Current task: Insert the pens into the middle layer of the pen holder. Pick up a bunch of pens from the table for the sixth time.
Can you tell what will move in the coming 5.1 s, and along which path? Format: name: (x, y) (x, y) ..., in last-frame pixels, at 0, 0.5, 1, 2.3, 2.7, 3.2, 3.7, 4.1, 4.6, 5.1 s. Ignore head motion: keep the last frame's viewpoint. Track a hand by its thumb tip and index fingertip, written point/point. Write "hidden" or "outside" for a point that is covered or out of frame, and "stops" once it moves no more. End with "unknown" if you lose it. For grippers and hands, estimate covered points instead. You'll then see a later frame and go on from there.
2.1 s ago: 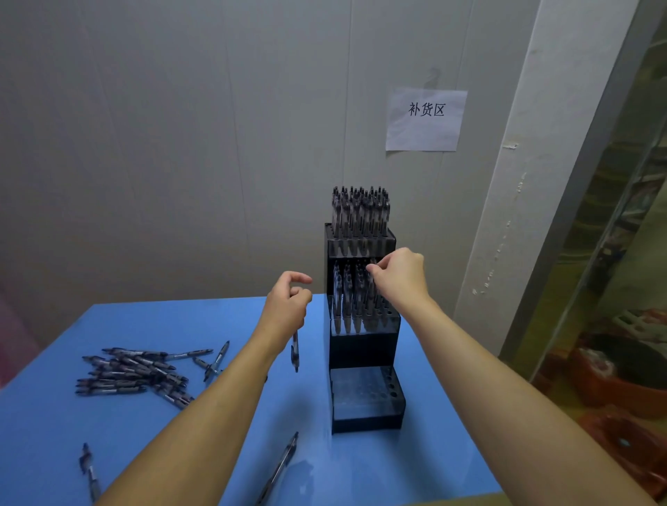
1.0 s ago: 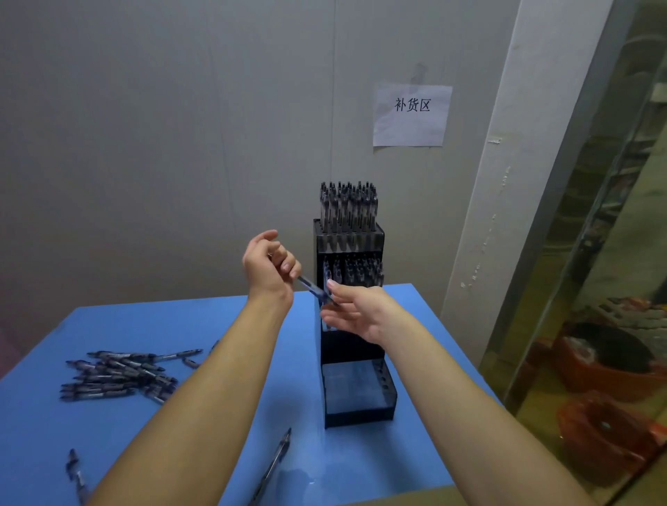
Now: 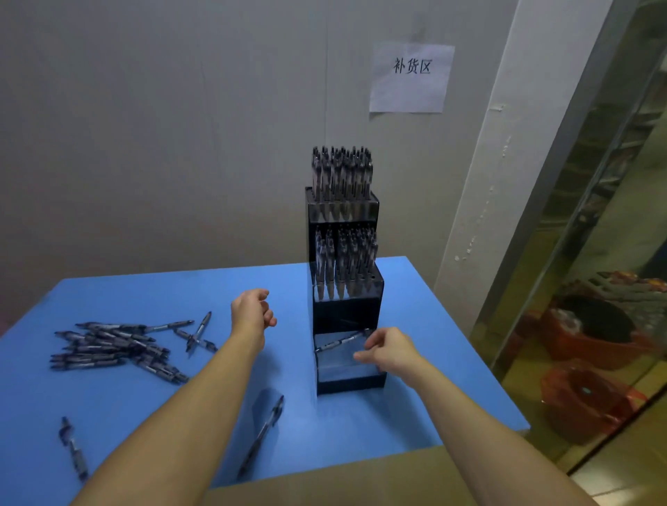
black gel pen: (344, 340) (341, 341) (365, 315) (369, 261) hidden hidden hidden hidden hidden hidden
bunch of black gel pens: (94, 352) (94, 352) (94, 352) (94, 352) (94, 352) (94, 352) (94, 352) (94, 352) (110, 345) (115, 352)
left hand: (262, 300)/(266, 298) (255, 317)/(257, 317) (255, 313)/(257, 312) (269, 302)/(273, 306) (253, 316)/(257, 323) (144, 393)/(143, 410) (9, 415)/(10, 431) (42, 363)/(42, 381) (106, 333)/(97, 342) (109, 346)/(97, 358)
right hand: (354, 359)/(369, 353) (371, 334)/(360, 329) (374, 305)/(375, 301) (356, 253)/(374, 262) (364, 287)/(371, 288) (243, 347)/(248, 341) (134, 362)/(138, 350) (130, 338)/(130, 326) (159, 317)/(162, 306) (166, 317)/(169, 306)

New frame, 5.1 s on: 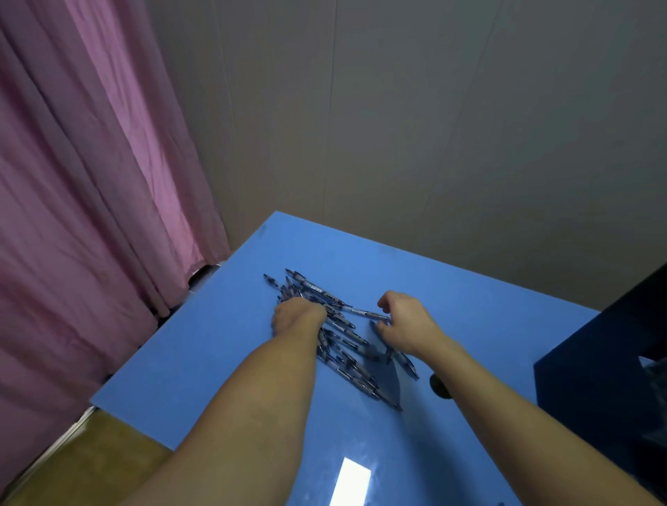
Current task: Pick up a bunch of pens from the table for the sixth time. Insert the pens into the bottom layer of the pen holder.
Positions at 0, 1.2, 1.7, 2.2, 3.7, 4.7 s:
bunch of black gel pens: (311, 315) (409, 324) (631, 467) outside (645, 420) (649, 456)
left hand: (314, 315)/(298, 318) (434, 337)/(428, 350) outside outside outside outside
right hand: (380, 319)/(382, 303) (526, 394)/(519, 360) outside outside outside outside

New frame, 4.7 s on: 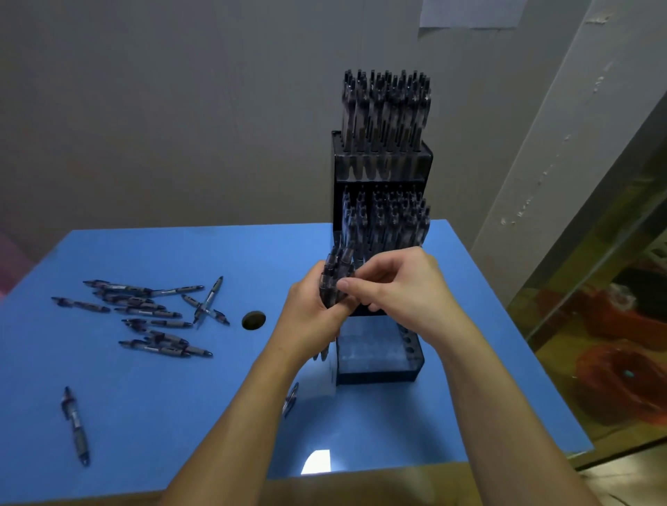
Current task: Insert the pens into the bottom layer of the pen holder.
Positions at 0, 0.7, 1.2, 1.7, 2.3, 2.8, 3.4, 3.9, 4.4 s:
bunch of black gel pens: (332, 290) (328, 295) (326, 292) (293, 297) (292, 298) (296, 298) (300, 299) (304, 302) (294, 299)
black gel pen: hidden hidden hidden (363, 279) (352, 294) (342, 311) stops
black gel pen: hidden hidden hidden hidden hidden hidden hidden (323, 284) (371, 299)
left hand: (357, 287)/(353, 279) (359, 297)/(345, 288) (352, 290)/(339, 287) (317, 294)/(304, 302) (313, 291)/(300, 305) (317, 292)/(305, 303) (322, 292)/(310, 301) (328, 302)/(316, 308) (317, 292)/(294, 312)
right hand: (340, 282)/(349, 284) (343, 279)/(350, 279) (346, 272)/(350, 282) (384, 264)/(383, 275) (359, 284)/(364, 296) (344, 301)/(352, 312) (321, 283)/(322, 271) (333, 269)/(331, 262) (374, 266)/(386, 274)

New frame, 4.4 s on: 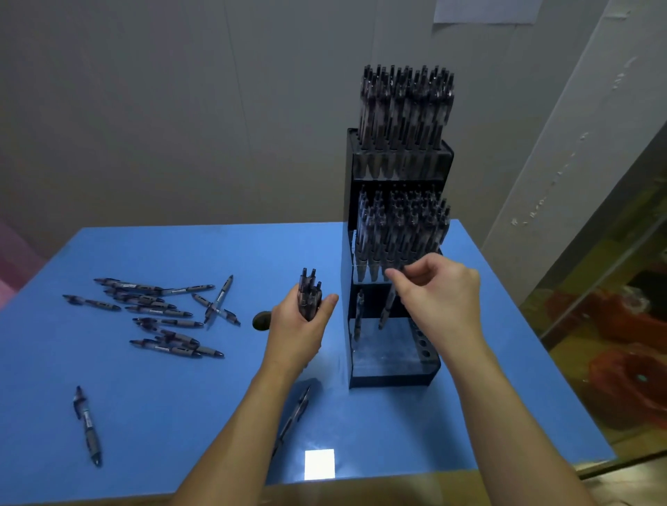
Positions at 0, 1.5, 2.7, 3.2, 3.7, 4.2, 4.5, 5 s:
bunch of black gel pens: (308, 300) (324, 309) (315, 305) (322, 303) (330, 304) (339, 301) (354, 298) (338, 315)
black gel pen: (389, 302) (372, 317) stops
black gel pen: hidden (338, 292) (384, 316) hidden hidden hidden hidden (392, 315)
black gel pen: hidden hidden hidden hidden (345, 298) (354, 299) (374, 295) (435, 289)
left hand: (332, 294)/(309, 314) (353, 316)/(339, 318) (336, 304)/(320, 320) (343, 307)/(326, 317) (350, 313)/(344, 313) (356, 312)/(352, 312) (375, 306)/(372, 305) (356, 311)/(348, 326)
right hand: (392, 267)/(404, 276) (348, 284)/(349, 279) (387, 299)/(399, 318) (354, 319)/(372, 322) (337, 309)/(346, 308) (352, 306)/(357, 302) (374, 297)/(377, 301) (441, 274)/(448, 283)

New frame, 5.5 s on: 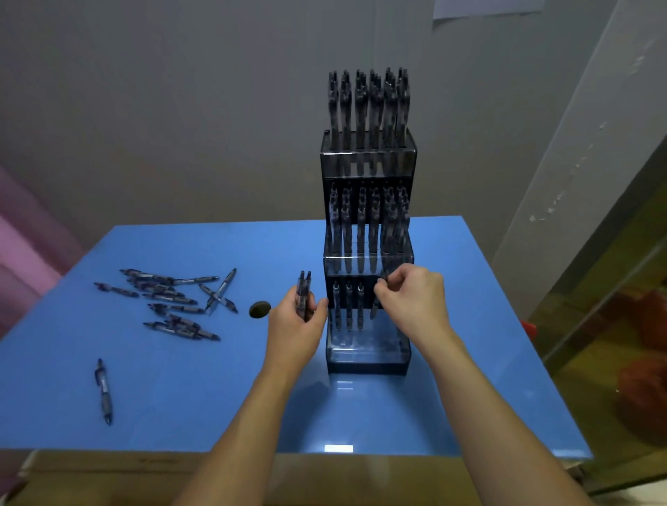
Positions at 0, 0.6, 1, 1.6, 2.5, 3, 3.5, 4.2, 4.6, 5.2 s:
bunch of black gel pens: (302, 300) (314, 309) (329, 306) (330, 309) (310, 306) (310, 307) (312, 304) (320, 307) (330, 306) hidden
black gel pen: (377, 295) (372, 304) hidden hidden (371, 308) stops
black gel pen: hidden hidden (339, 294) (349, 287) (390, 270) (389, 290) (382, 304) hidden hidden (383, 308)
black gel pen: hidden hidden hidden hidden hidden hidden hidden hidden (337, 297) (404, 280)
left hand: (323, 300)/(312, 313) (334, 307)/(323, 320) (349, 310)/(352, 306) (353, 311)/(353, 310) (332, 290)/(320, 317) (330, 310)/(314, 325) (333, 306)/(318, 322) (345, 304)/(327, 321) (351, 318)/(346, 328) (334, 308)/(316, 324)
right hand: (382, 279)/(387, 289) (371, 299)/(384, 316) (343, 296)/(338, 280) (354, 283)/(359, 273) (405, 256)/(410, 259) (396, 272)/(399, 280) (383, 294)/(394, 311) (357, 293)/(361, 293) (337, 306)/(339, 298) (411, 264)/(416, 276)

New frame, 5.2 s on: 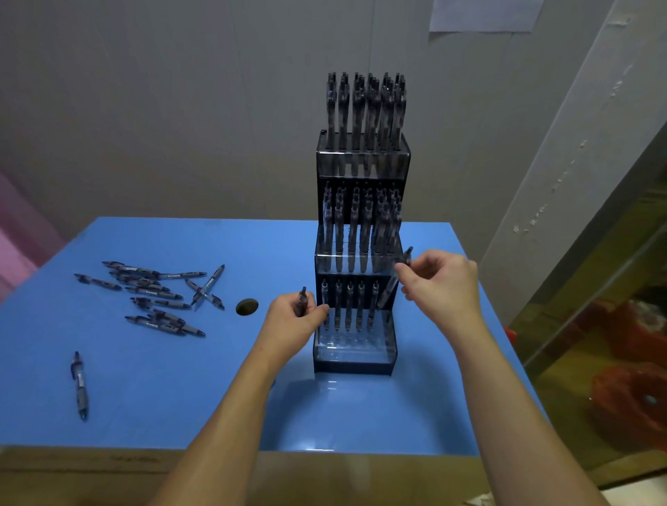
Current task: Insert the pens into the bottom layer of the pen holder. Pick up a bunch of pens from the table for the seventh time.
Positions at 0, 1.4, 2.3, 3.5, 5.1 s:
black gel pen: (394, 280) (386, 302) hidden hidden hidden
black gel pen: (302, 306) (299, 307) (328, 273) (322, 317) hidden
left hand: (323, 305)/(305, 321) (321, 309)/(304, 323) (296, 326)/(284, 331) (265, 314)/(270, 311) unknown
right hand: (400, 265)/(406, 276) (379, 302)/(400, 317) (344, 262)/(352, 267) (327, 305)/(334, 320) (215, 265)/(222, 261)

